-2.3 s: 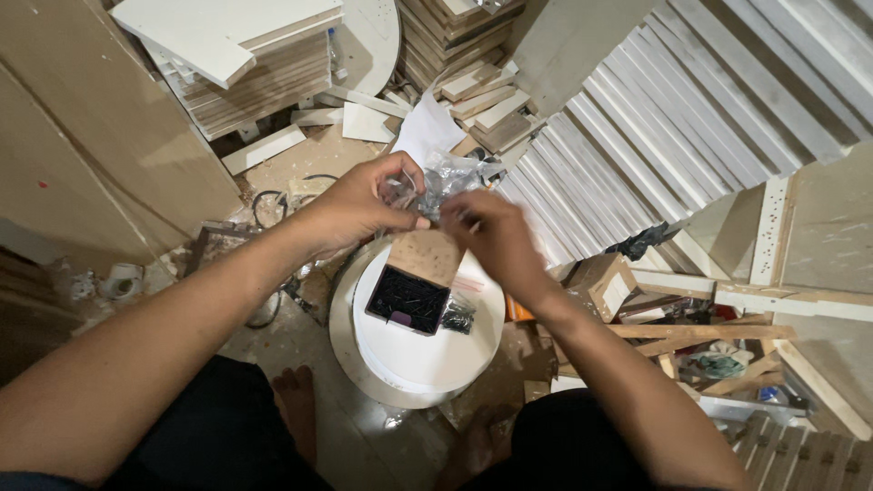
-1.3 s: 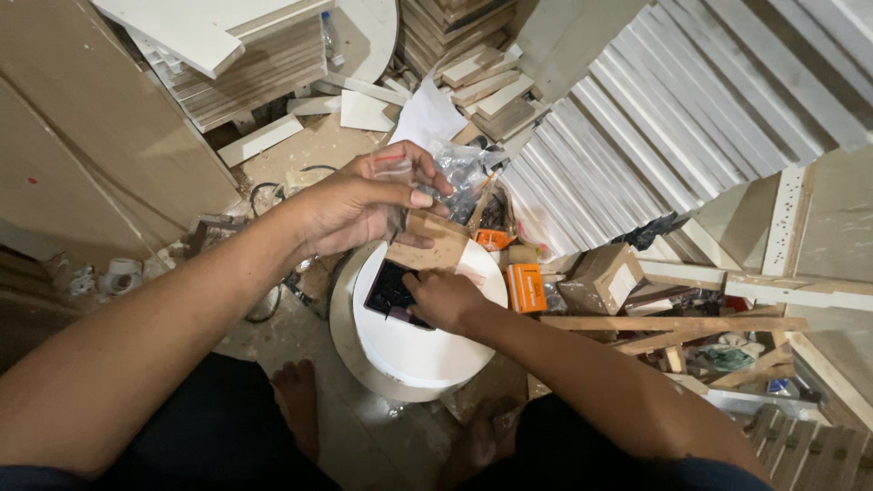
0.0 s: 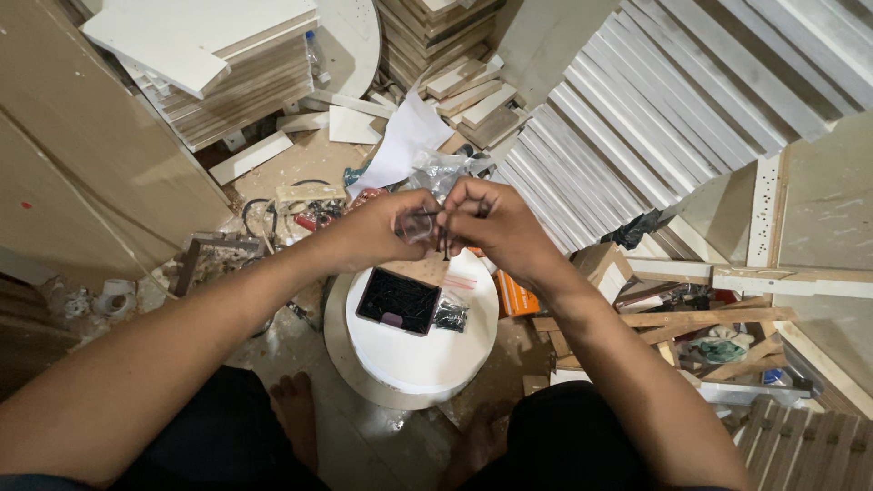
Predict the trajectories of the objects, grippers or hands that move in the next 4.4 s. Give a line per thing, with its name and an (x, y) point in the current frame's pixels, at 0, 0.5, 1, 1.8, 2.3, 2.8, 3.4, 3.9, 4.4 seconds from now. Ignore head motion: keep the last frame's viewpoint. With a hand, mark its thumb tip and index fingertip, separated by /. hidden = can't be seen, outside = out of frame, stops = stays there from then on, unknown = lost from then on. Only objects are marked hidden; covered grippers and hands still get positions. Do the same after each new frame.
clear zip bag with black screws: (417, 228) (418, 226) (421, 226) (413, 220) (397, 197) (377, 183) (411, 221) (399, 247) (432, 214)
left hand: (427, 253)/(440, 225) (437, 256)/(448, 225) (441, 257)/(455, 217) (435, 252)/(445, 216) (427, 212)/(420, 187) (416, 209)/(395, 166) (428, 252)/(431, 225) (423, 244)/(464, 219) (432, 205)/(458, 194)
right hand: (440, 223)/(441, 216) (444, 191)/(456, 154) (433, 202)/(437, 173) (451, 169)/(447, 169) (402, 309)/(399, 288) (401, 292)/(407, 284) (454, 214)/(457, 210) (436, 218)/(416, 196) (465, 179)/(471, 176)

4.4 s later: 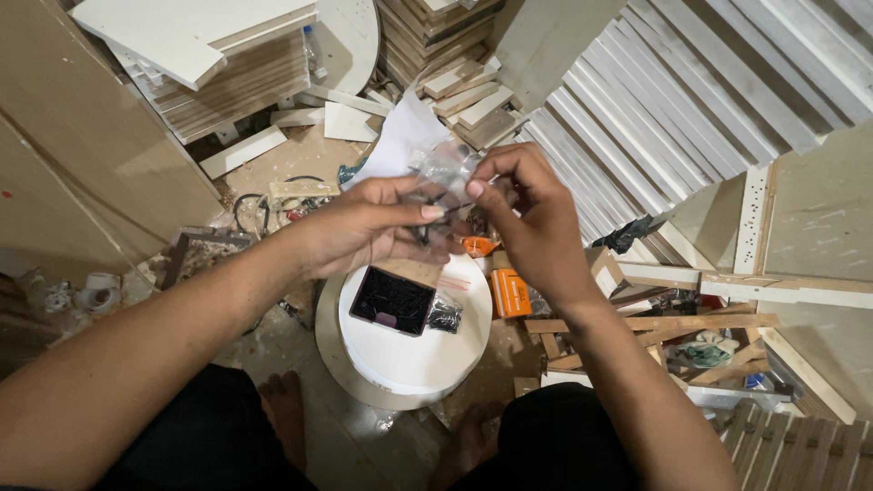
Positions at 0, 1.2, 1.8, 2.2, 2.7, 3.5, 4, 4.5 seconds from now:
clear zip bag with black screws: (436, 218) (439, 206) (445, 197) (447, 206) (451, 209) (436, 204) (437, 204) (450, 199)
left hand: (437, 209)/(461, 199) (436, 230)/(444, 185) (418, 234)/(427, 173) (445, 232)/(453, 198) (428, 213)/(452, 191) (442, 242)/(452, 186) (436, 234)/(447, 167) (440, 224)/(445, 180)
right hand: (471, 185)/(477, 181) (462, 223)/(458, 225) (478, 198)/(470, 194) (469, 201)/(467, 192) (480, 181)/(479, 189) (462, 227)/(446, 207) (455, 229)/(451, 210) (470, 215)/(469, 206)

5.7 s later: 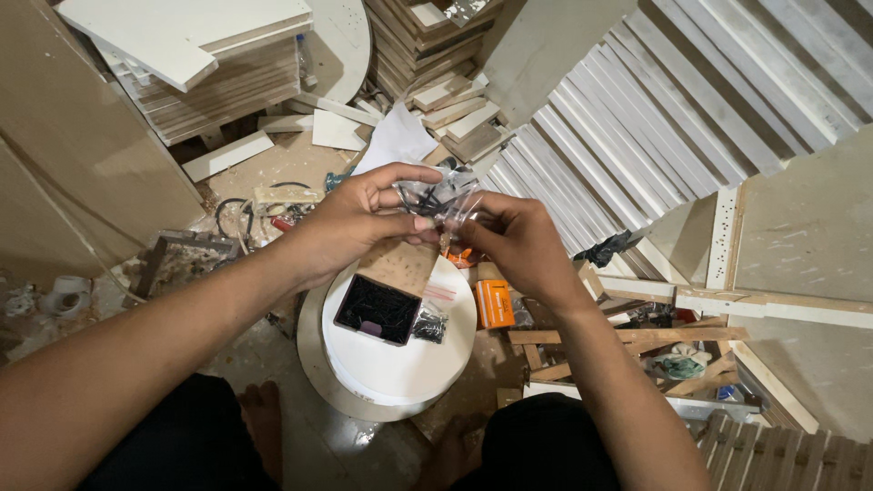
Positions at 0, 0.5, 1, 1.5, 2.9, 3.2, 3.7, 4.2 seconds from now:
left hand: (426, 227)/(441, 180) (439, 230)/(454, 197) (434, 215)/(441, 184) (429, 216)/(443, 174) (422, 227)/(455, 186) (413, 228)/(436, 183) (415, 222)/(437, 171) (415, 224)/(443, 171)
right hand: (455, 229)/(449, 214) (447, 213)/(454, 199) (472, 205)/(468, 202) (471, 211)/(470, 195) (465, 223)/(440, 204) (476, 215)/(464, 209) (463, 233)/(460, 217) (452, 219)/(448, 203)

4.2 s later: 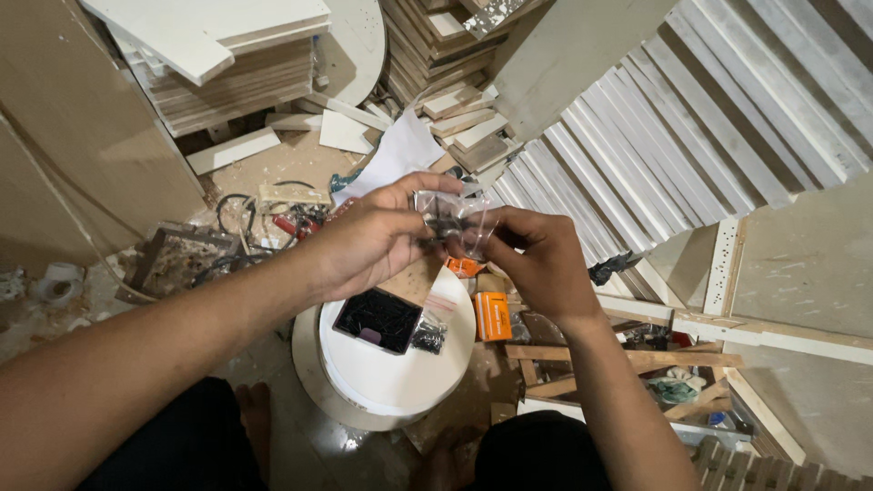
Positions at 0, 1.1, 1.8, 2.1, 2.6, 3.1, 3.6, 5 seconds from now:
clear zip bag with black screws: (454, 224) (454, 225) (452, 218) (456, 220) (456, 223) (465, 219) (472, 218) (468, 227)
left hand: (430, 237)/(461, 185) (448, 200)/(470, 213) (443, 184)/(455, 196) (449, 187)/(460, 202) (457, 198)/(468, 209) (458, 196)/(467, 212) (454, 199)/(470, 202) (444, 197)/(460, 186)
right hand: (468, 235)/(465, 219) (479, 230)/(484, 224) (493, 220)/(492, 213) (507, 217)/(497, 212) (485, 230)/(485, 200) (504, 219)/(509, 201) (521, 224)/(500, 207) (485, 228)/(487, 214)

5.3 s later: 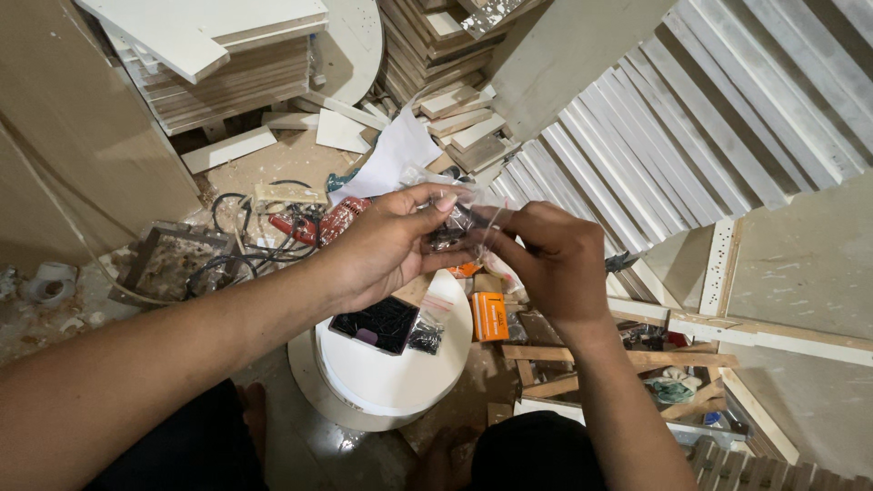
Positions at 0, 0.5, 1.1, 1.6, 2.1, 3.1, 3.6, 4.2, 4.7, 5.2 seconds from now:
clear zip bag with black screws: (464, 226) (454, 229) (457, 212) (458, 217) (454, 212) (443, 208) (470, 198) (486, 187) (486, 181) (483, 191)
left hand: (451, 199)/(471, 195) (450, 197)/(472, 193) (442, 193)/(462, 172) (444, 196)/(469, 183) (443, 192)/(469, 179) (451, 191)/(455, 189) (451, 184)/(473, 183) (450, 195)/(468, 184) (441, 180)/(463, 195) (476, 243)/(486, 204)
right hand: (477, 233)/(480, 220) (462, 248)/(461, 240) (498, 231)/(496, 225) (489, 216)/(492, 220) (485, 215)/(484, 219) (483, 219)/(468, 203) (514, 205)/(508, 195) (529, 199)/(534, 196) (534, 197)/(539, 188) (538, 195)/(542, 188)

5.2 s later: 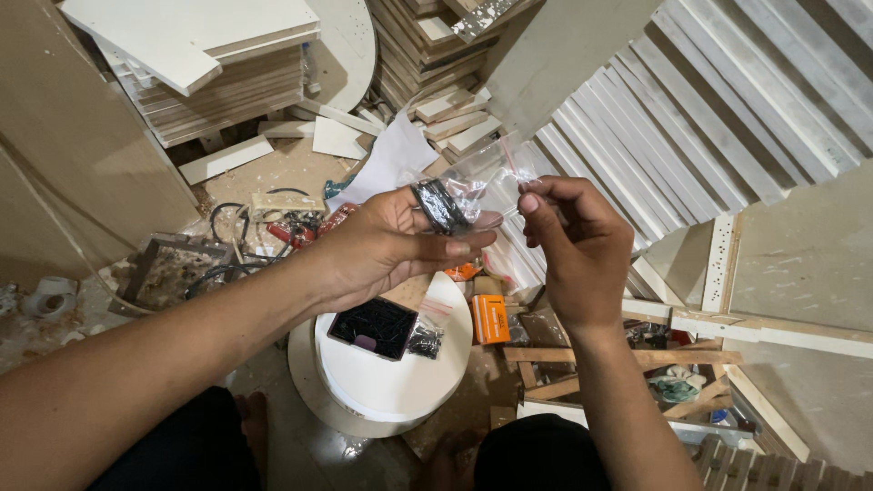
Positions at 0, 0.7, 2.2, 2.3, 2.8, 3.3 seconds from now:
clear zip bag with black screws: (472, 194) (461, 233) (446, 262) (448, 271) (438, 263) hidden
left hand: (465, 246)/(476, 207) (453, 216)/(464, 222) (441, 239)/(445, 235) (440, 241)/(444, 239) (426, 235)/(436, 237) (379, 275)/(372, 272)
right hand: (527, 196)/(532, 189) (491, 220)/(508, 180) (457, 242)/(456, 233) (455, 245)/(456, 236) (454, 258)/(463, 249) (470, 326)/(468, 323)

